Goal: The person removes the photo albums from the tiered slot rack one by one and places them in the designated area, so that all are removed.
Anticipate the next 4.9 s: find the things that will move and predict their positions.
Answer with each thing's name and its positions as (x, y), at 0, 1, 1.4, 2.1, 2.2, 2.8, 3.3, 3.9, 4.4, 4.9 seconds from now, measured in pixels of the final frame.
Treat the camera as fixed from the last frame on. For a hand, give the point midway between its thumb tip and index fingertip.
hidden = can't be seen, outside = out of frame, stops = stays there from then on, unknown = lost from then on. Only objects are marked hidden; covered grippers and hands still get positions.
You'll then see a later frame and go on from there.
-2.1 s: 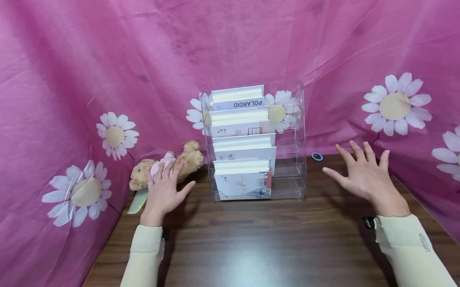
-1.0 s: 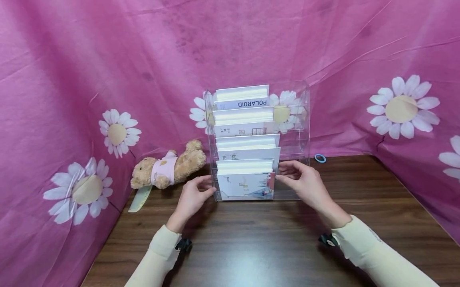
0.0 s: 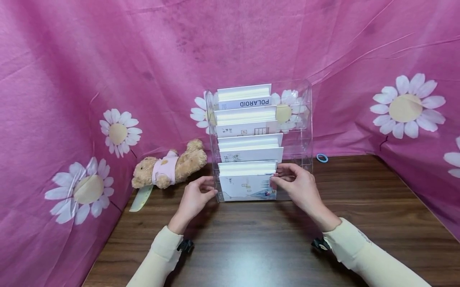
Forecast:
white photo album with blue and pink illustration: (248, 183) (248, 184) (249, 183) (253, 180) (253, 179) (266, 173) (286, 171) (324, 164) (350, 162) (368, 167)
right hand: (280, 173) (279, 175) (280, 174) (286, 171) (288, 170) (304, 163) (327, 160) (370, 154) (400, 155) (425, 159)

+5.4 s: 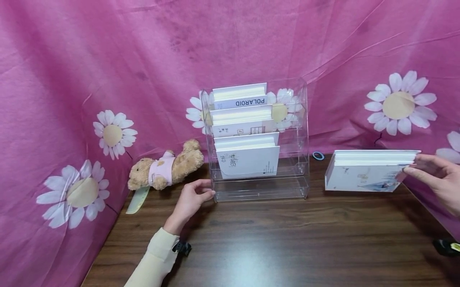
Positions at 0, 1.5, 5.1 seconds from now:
white photo album with blue and pink illustration: (368, 173) (363, 182) (350, 183)
right hand: (419, 166) (409, 172) (391, 167)

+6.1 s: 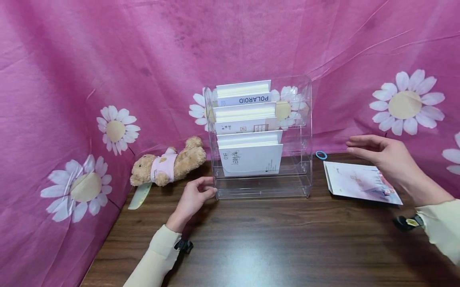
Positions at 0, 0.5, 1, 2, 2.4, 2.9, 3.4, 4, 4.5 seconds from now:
right hand: (355, 146) (333, 146) (309, 142) (285, 142) (284, 144) (284, 144) (284, 144) (285, 143) (288, 140)

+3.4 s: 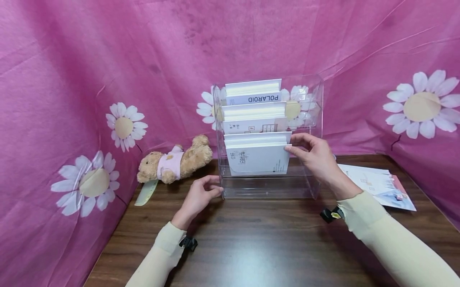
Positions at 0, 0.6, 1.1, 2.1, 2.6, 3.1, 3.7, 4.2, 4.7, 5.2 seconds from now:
white photo album with black Chinese lettering: (258, 156) (258, 156) (260, 154) (260, 161) (260, 168) (261, 176) (263, 189) (263, 201) (262, 211) (262, 219)
right hand: (293, 144) (294, 143) (297, 141) (299, 146) (299, 153) (299, 162) (300, 175) (299, 186) (298, 195) (298, 203)

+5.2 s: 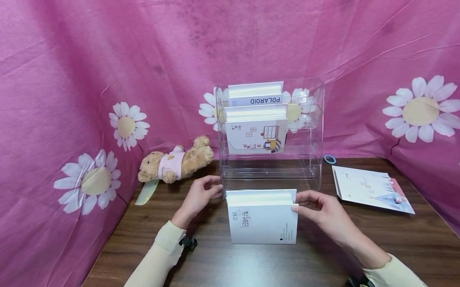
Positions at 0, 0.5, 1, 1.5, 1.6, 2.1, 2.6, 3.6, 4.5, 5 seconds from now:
white photo album with black Chinese lettering: (262, 220) (260, 225) (259, 228) (258, 228) (258, 228) (256, 230) stops
right hand: (298, 205) (297, 210) (294, 211) (292, 208) (291, 207) (289, 207) (288, 205) (284, 209) stops

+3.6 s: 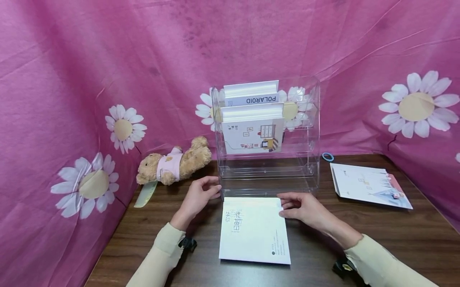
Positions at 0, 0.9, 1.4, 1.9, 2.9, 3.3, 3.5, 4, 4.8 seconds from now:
right hand: (283, 208) (283, 208) (282, 209) (283, 209) (283, 201) (283, 190) (284, 185) (285, 173) (289, 149)

